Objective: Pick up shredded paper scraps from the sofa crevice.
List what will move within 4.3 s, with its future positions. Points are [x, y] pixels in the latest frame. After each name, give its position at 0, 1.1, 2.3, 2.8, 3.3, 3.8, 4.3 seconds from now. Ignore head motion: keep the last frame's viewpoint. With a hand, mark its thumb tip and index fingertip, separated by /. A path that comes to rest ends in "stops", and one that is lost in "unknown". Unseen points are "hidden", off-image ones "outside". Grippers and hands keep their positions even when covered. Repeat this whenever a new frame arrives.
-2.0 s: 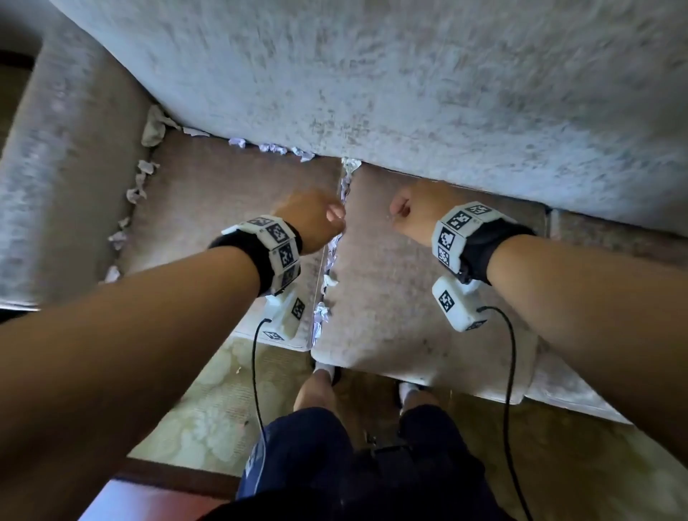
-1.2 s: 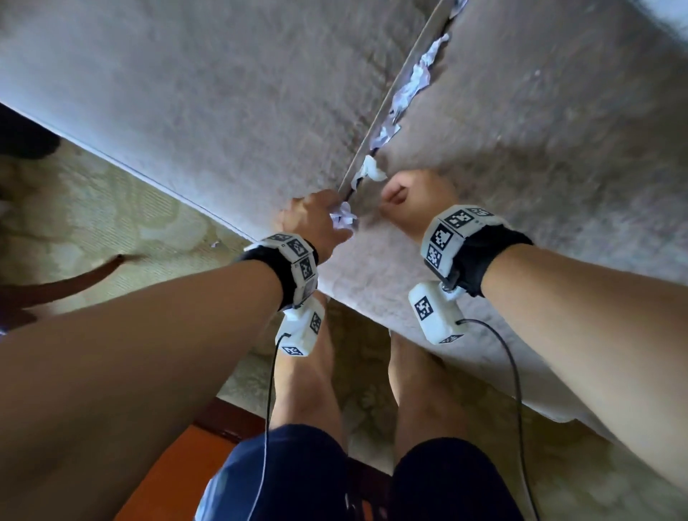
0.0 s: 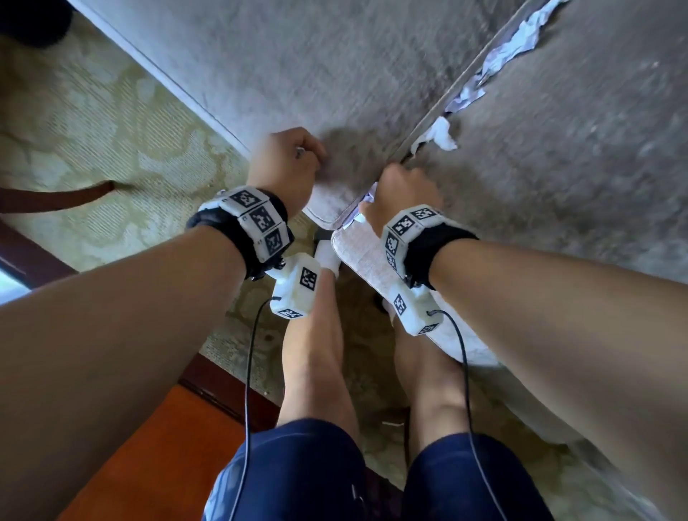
small bunch of white paper scraps: [300, 154] hidden hidden hidden hidden hidden [495, 62]
bunch of lilac-white paper strips: [365, 202] hidden [466, 133] [465, 115] [513, 144] [535, 172] [521, 145]
left hand: [303, 160]/[327, 160] [421, 129]/[414, 137] [361, 106]/[375, 125] [367, 133]/[369, 158] [476, 106]/[478, 82] [469, 88]/[480, 85] [469, 84]/[446, 91]
right hand: [369, 198]/[379, 192] [478, 157]/[480, 148] [484, 74]/[495, 90] [493, 66]/[515, 53] [543, 96]/[539, 108] [557, 128]/[560, 133] [544, 99]/[555, 112]

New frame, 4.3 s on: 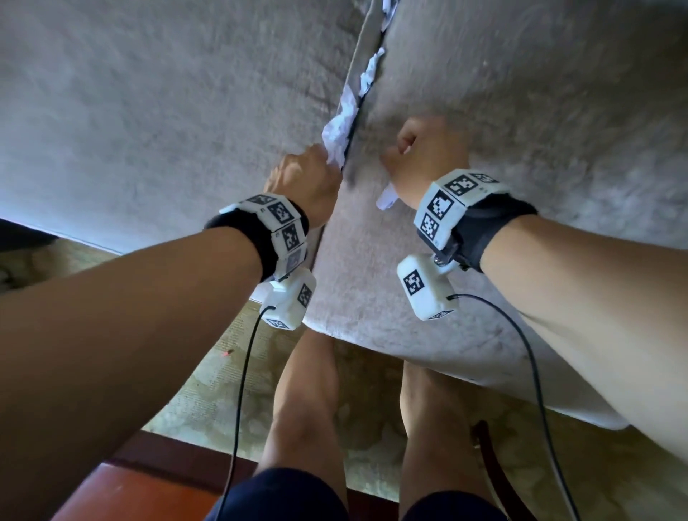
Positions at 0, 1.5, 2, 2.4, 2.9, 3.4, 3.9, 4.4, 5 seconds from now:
small bunch of white paper scraps: [337, 140] [308, 189] [356, 132] [368, 74] [395, 57] [400, 46] [357, 64] [313, 68] [309, 65]
bunch of lilac-white paper strips: [387, 197] [367, 137] [402, 99] [432, 52] [461, 46] [466, 50] [426, 16] [390, 9] outside
left hand: [330, 159]/[322, 168] [299, 158]/[292, 170] [365, 80]/[362, 52] [375, 10]/outside outside outside outside outside/[288, 8] outside/[294, 5]
right hand: [392, 147]/[402, 158] [361, 89]/[373, 96] [408, 58]/[402, 71] [444, 12]/[437, 42] [472, 23]/[467, 29] [477, 25]/[468, 35] outside outside outside

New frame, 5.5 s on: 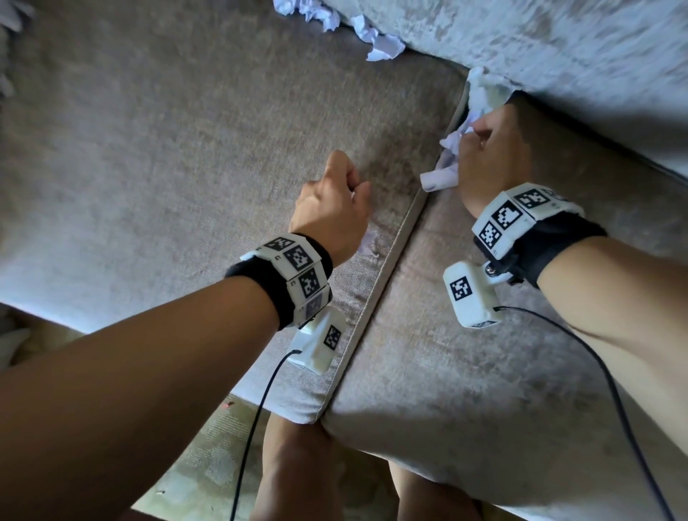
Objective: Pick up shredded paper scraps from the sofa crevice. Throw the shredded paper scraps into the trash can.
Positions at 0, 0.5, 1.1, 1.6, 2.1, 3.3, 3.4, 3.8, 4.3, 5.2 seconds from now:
small bunch of white paper scraps: [369, 243] [396, 253] hidden hidden hidden outside outside outside hidden hidden
bunch of lilac-white paper strips: [448, 159] [501, 201] hidden hidden hidden outside outside outside outside outside
left hand: [363, 178]/[357, 184] [409, 176]/[400, 190] unknown
right hand: [476, 129]/[472, 127] [531, 176]/[527, 176] unknown

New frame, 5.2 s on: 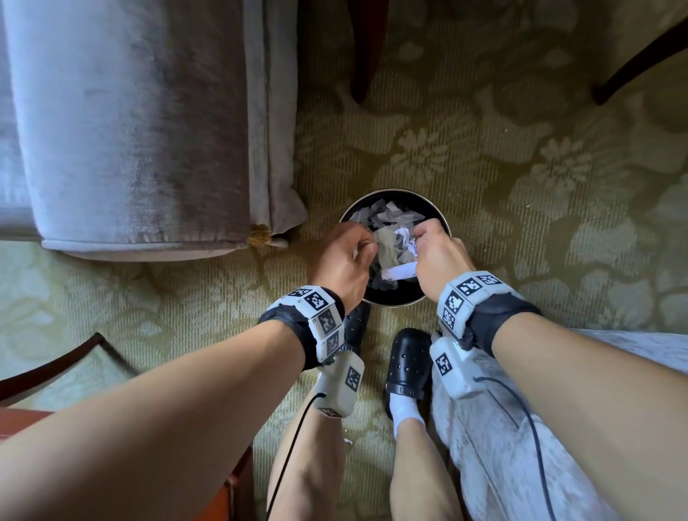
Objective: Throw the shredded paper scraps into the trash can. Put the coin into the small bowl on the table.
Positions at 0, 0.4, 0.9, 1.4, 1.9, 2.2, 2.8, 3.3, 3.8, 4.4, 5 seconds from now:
left hand: [368, 243]/[370, 250] [375, 247]/[375, 253] [380, 250]/[375, 264] [172, 460]/[173, 479] outside outside outside outside outside unknown
right hand: [431, 247]/[419, 232] [418, 249]/[407, 229] [419, 245]/[415, 251] [199, 516]/outside outside outside outside outside outside unknown

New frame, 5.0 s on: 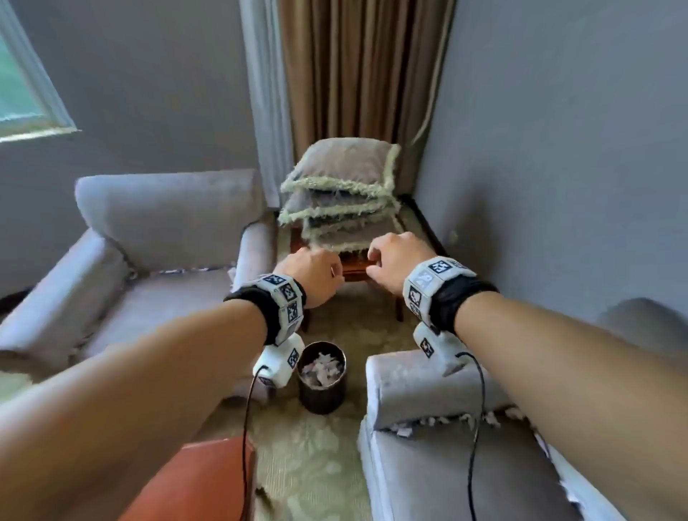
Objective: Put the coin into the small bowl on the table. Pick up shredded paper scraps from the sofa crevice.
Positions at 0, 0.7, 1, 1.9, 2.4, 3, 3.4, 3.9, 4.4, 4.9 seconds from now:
bunch of crumpled lilac paper scraps: hidden outside outside outside outside outside outside outside outside [524, 500]
left hand: [341, 277]/[339, 280] outside outside outside outside outside outside outside outside [539, 508]/[539, 498]
right hand: [365, 271]/[364, 265] outside unknown

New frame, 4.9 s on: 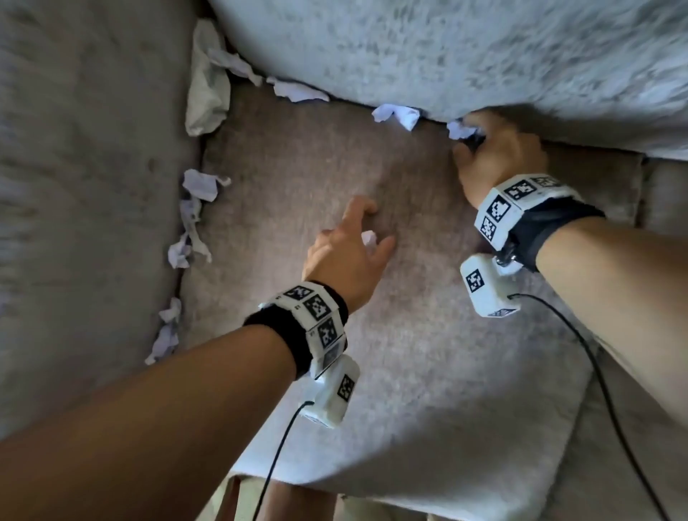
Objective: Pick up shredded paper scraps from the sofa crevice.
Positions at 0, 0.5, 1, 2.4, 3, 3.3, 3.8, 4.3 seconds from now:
crumpled white tissue and paper scraps: [550, 167] [480, 142] [542, 207] [317, 248] [203, 340] [188, 388] [173, 398] [165, 409]
bunch of crumpled lilac paper scraps: [369, 238] [390, 215] [436, 113] hidden hidden [161, 445] [152, 471] [120, 510]
left hand: [395, 232]/[379, 210] [412, 215]/[401, 187] [441, 132]/[432, 107] [271, 259]/[263, 274] [194, 385]/[170, 384] [175, 441]/[149, 426] [163, 449]/[171, 448] [140, 474]/outside
right hand: [457, 141]/[459, 125] [463, 130]/[467, 143] [529, 195]/[549, 215] [306, 255]/[289, 229] [175, 351]/[184, 354] [165, 399]/[176, 403] [167, 405]/[174, 425] [155, 431]/[146, 424]

